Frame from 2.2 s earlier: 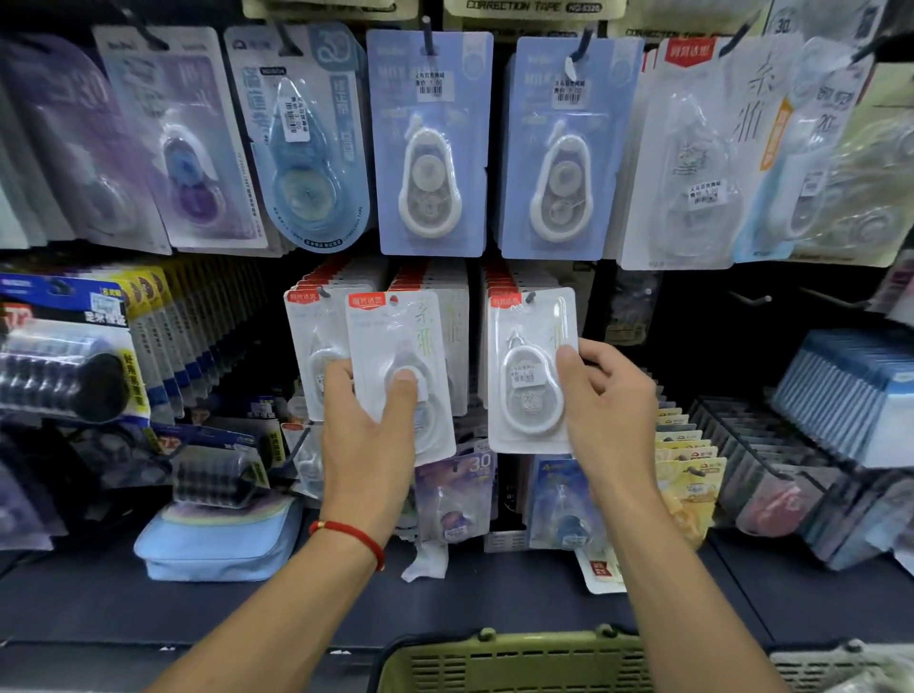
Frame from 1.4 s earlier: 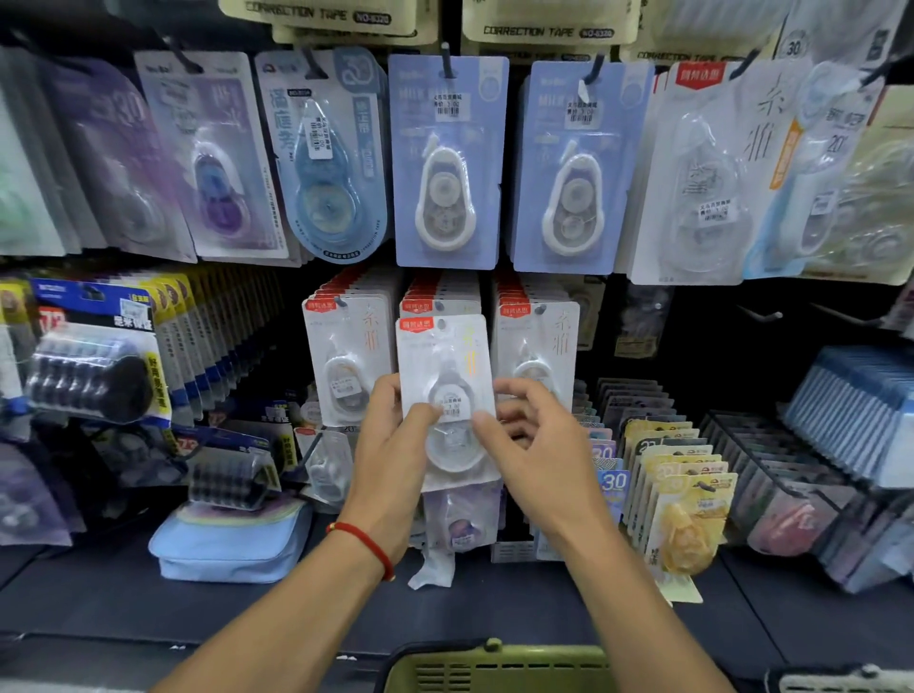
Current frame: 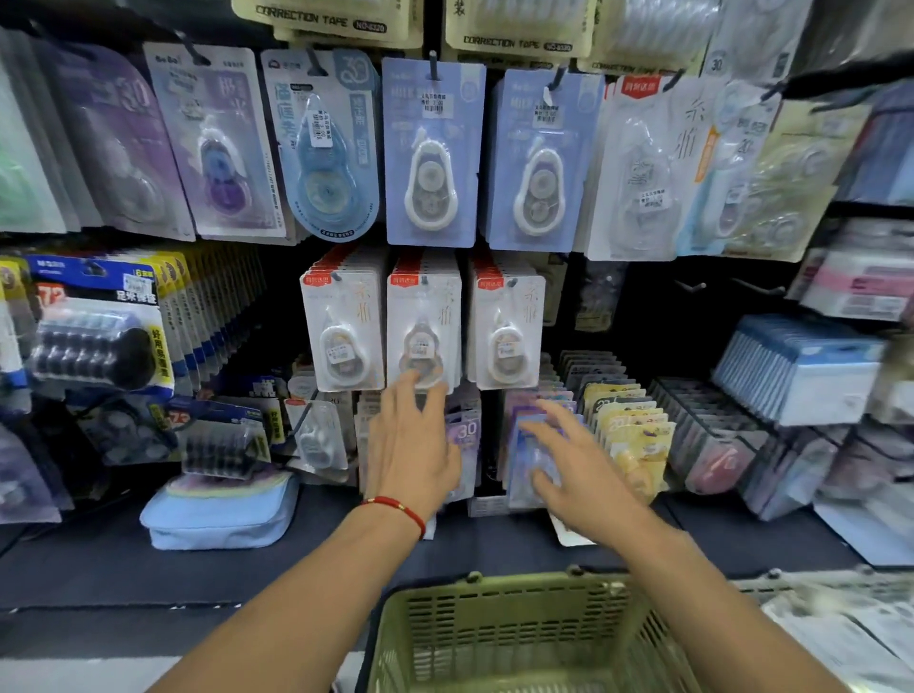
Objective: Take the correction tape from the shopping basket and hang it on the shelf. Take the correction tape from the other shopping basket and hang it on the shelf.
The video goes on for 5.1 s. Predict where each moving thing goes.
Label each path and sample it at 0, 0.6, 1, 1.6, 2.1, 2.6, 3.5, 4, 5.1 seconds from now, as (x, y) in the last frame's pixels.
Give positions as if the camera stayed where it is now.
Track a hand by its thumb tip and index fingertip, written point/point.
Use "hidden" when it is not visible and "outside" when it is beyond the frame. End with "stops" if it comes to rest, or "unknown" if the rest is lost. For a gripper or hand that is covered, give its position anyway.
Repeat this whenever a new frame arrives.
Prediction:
green shopping basket: (528, 643) outside outside outside outside stops
beige shopping basket: (835, 632) (835, 632) (835, 632) outside outside outside outside stops
cream 15M correction tape pack: hidden hidden hidden hidden hidden hidden (700, 577) (539, 568) (510, 558)
cream 15M correction tape pack: hidden (825, 642) (825, 642) (825, 642) (825, 642) (825, 642) (825, 642) (600, 637) (542, 599)
left hand: (443, 438)/(442, 381) outside/(375, 636) outside/(341, 623) outside outside (536, 689)/(510, 641) (710, 571)/(680, 559) (522, 569)/(515, 535) (566, 590)/(521, 556)
right hand: (530, 466)/(517, 419) (663, 648)/(651, 602) outside/(650, 614) outside/(739, 652) outside/(655, 688) (777, 654)/(806, 608) (738, 590)/(706, 576) (662, 673)/(628, 624) outside/(629, 688)

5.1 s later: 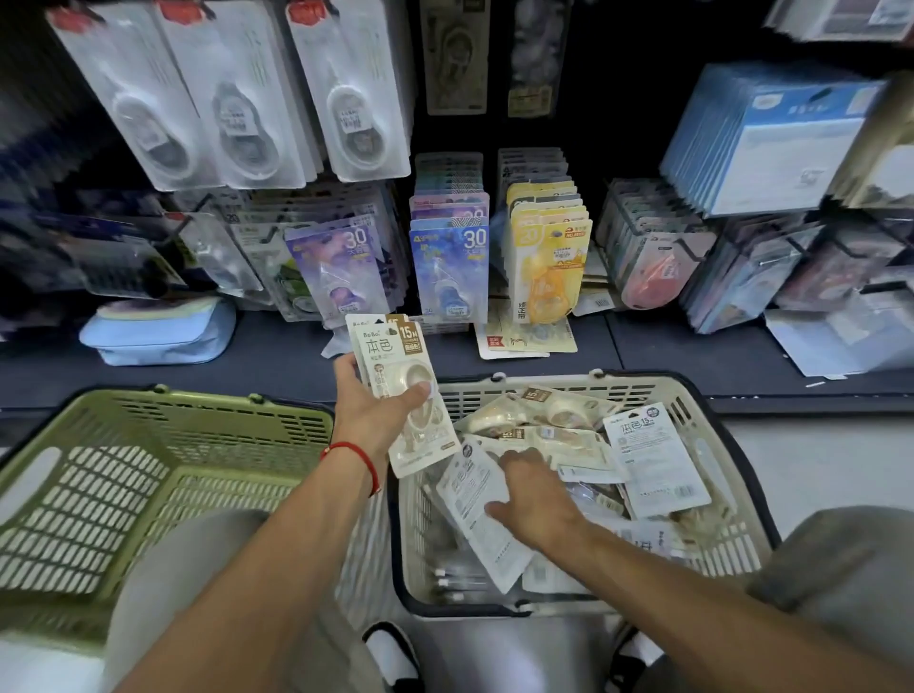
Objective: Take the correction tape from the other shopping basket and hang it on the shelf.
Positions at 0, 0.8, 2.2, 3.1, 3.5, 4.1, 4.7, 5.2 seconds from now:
cream 15M correction tape pack: (368, 357) (418, 289) (286, 127) (328, 140) (395, 143) (465, 91) (457, 65) (443, 36)
cream 15M correction tape pack: (410, 394) (455, 267) (341, 131) (456, 82) outside hidden hidden hidden
cream 15M correction tape pack: (486, 514) (494, 290) (456, 73) hidden hidden hidden hidden hidden
left hand: (428, 386)/(381, 356) (494, 296)/(451, 267) (377, 122)/(325, 106) (345, 131)/(303, 117) (403, 147)/(362, 104) (432, 183)/(406, 113) (394, 206)/(384, 122) (383, 223)/(384, 142)
right hand: (489, 499)/(500, 466) (500, 327)/(483, 299) (476, 75)/(499, 82) (495, 64)/(489, 90) (428, 140)/(430, 132) (484, 84)/(492, 74) (474, 113)/(506, 58) (476, 146)/(464, 96)

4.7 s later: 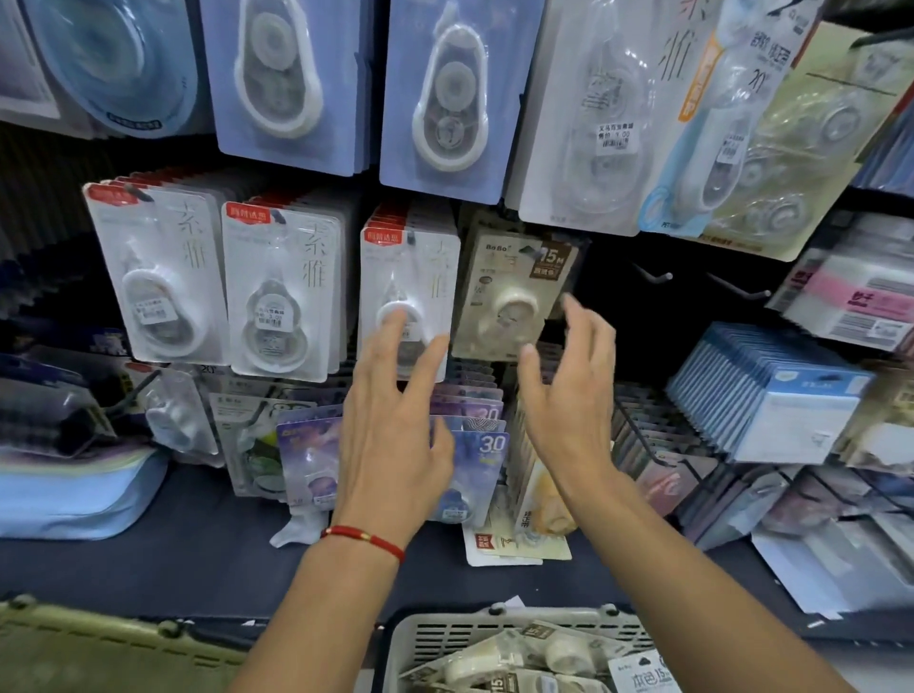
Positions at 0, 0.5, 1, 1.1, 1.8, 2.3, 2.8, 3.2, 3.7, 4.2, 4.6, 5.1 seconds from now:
cream 15M correction tape pack: (514, 296) (501, 267) (512, 303) stops
cream 15M correction tape pack: (646, 674) (646, 674) outside outside outside (526, 614) (527, 644) (447, 630) (340, 611) (418, 596) (412, 494) (323, 395)
cream 15M correction tape pack: outside outside outside outside outside outside outside (462, 672) outside (498, 655) (496, 549) (417, 463)
cream 15M correction tape pack: hidden hidden hidden hidden hidden hidden hidden outside outside (546, 629) (575, 557) (562, 345)
left hand: (429, 422)/(437, 340) (411, 438)/(430, 355) (538, 681)/(553, 619) outside/(564, 666) outside (558, 690)/(561, 636) (575, 670)/(571, 642) (470, 644)/(428, 597) (429, 644)/(388, 629) (509, 630)/(473, 602) (530, 552)/(479, 499) (422, 420)/(361, 382)
right hand: (527, 342)/(561, 299) (508, 355)/(500, 307) outside/(684, 668) outside outside outside (679, 640)/(679, 655) (509, 686)/(511, 658) (586, 647)/outside outside (570, 560)/(550, 534) (574, 350)/(562, 335)

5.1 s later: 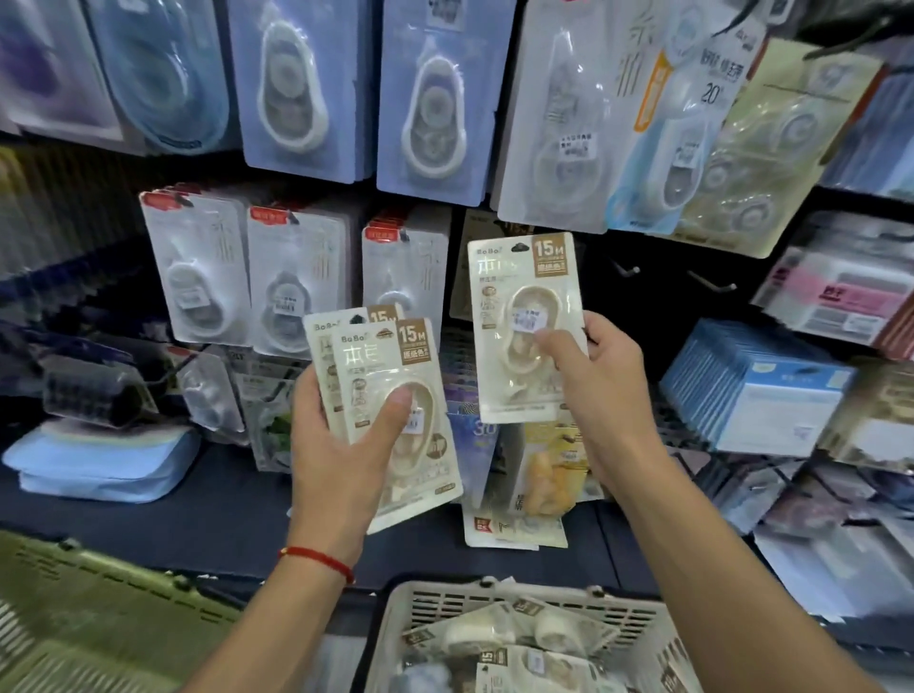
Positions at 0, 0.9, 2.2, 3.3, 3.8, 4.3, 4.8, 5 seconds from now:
cream 15M correction tape pack: (331, 374) (389, 388) (502, 358) (502, 292) (496, 269) (485, 274) stops
cream 15M correction tape pack: (397, 421) (470, 420) (497, 243) hidden hidden hidden hidden hidden
cream 15M correction tape pack: (528, 327) (497, 273) hidden hidden hidden hidden hidden hidden
cream 15M correction tape pack: (543, 670) (543, 670) (543, 670) (543, 670) (543, 670) (543, 670) outside (535, 650)
left hand: (405, 388)/(356, 356) (441, 397)/(402, 366) (488, 425)/(449, 344) (425, 407)/(426, 335) (414, 418)/(427, 348) (461, 629)/(489, 589) outside/(493, 661) (515, 654)/(478, 624)
right hand: (541, 333)/(534, 321) (490, 419)/(497, 408) (552, 367)/(548, 358) (485, 360)/(484, 306) (491, 332)/(473, 278) (591, 587)/(577, 575) outside/(562, 688) outside/(580, 671)

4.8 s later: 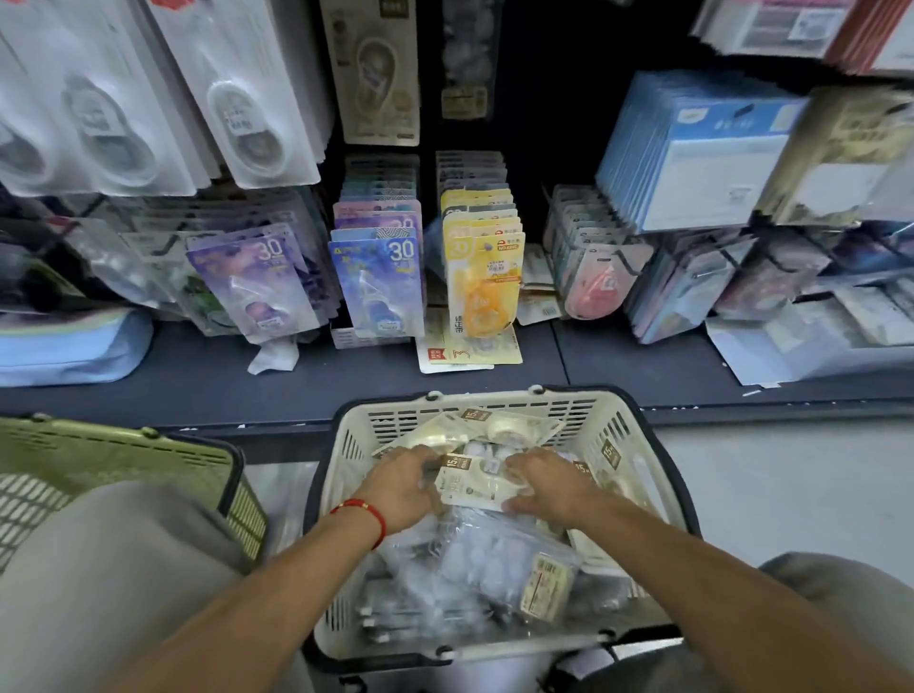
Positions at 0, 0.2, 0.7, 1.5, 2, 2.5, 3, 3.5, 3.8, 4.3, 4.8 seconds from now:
cream 15M correction tape pack: (483, 479) (478, 441) (387, 444) (333, 405) (236, 423) (267, 390) (218, 300) (145, 168) (82, 54) (31, 39) (153, 92)
cream 15M correction tape pack: (497, 492) (497, 492) (494, 484) (380, 445) (296, 456) (331, 420) (288, 316) (273, 169) (185, 122) (154, 111) (263, 138)
cream 15M correction tape pack: hidden hidden (491, 435) (444, 445) (419, 437) (423, 384) (390, 298) (379, 191) (357, 88) (340, 80) outside
left hand: (433, 487)/(441, 453) (448, 442)/(421, 427) (393, 427)/(393, 414) (396, 438)/(371, 409) (316, 442)/(286, 419) (353, 406)/(339, 387) (323, 297)/(318, 281) (339, 160)/(326, 139) (214, 91)/(155, 53) (163, 63)/(85, 37) (260, 94)/(206, 71)
right hand: (502, 500)/(508, 466) (505, 469)/(515, 449) (510, 516)/(506, 465) (458, 432)/(448, 434) (457, 404)/(458, 413) (487, 403)/(473, 402) (470, 340)/(457, 332) (386, 168)/(391, 154) (373, 83)/(380, 69) (365, 65)/(367, 66) (288, 142)/(305, 158)

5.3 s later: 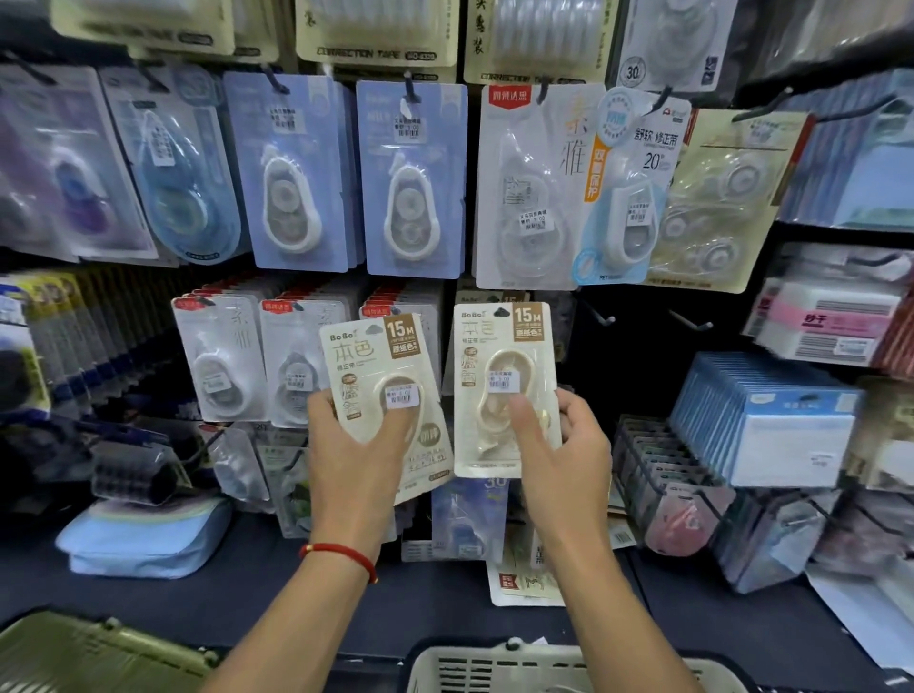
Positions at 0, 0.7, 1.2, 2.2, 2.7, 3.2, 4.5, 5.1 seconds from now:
cream 15M correction tape pack: (387, 407) (463, 405) (507, 384) (492, 361) (484, 339) (487, 354) stops
cream 15M correction tape pack: (504, 389) (516, 331) hidden hidden hidden hidden hidden hidden
left hand: (401, 398)/(367, 387) (471, 421)/(450, 370) (459, 451)/(445, 379) (424, 441)/(423, 380) (421, 466)/(425, 382) (452, 596)/(481, 545) outside/(564, 684) outside
right hand: (517, 391)/(528, 391) (484, 418)/(488, 406) (527, 389)/(534, 379) (521, 410)/(549, 377) (486, 422)/(472, 366) (616, 604)/(602, 594) outside outside

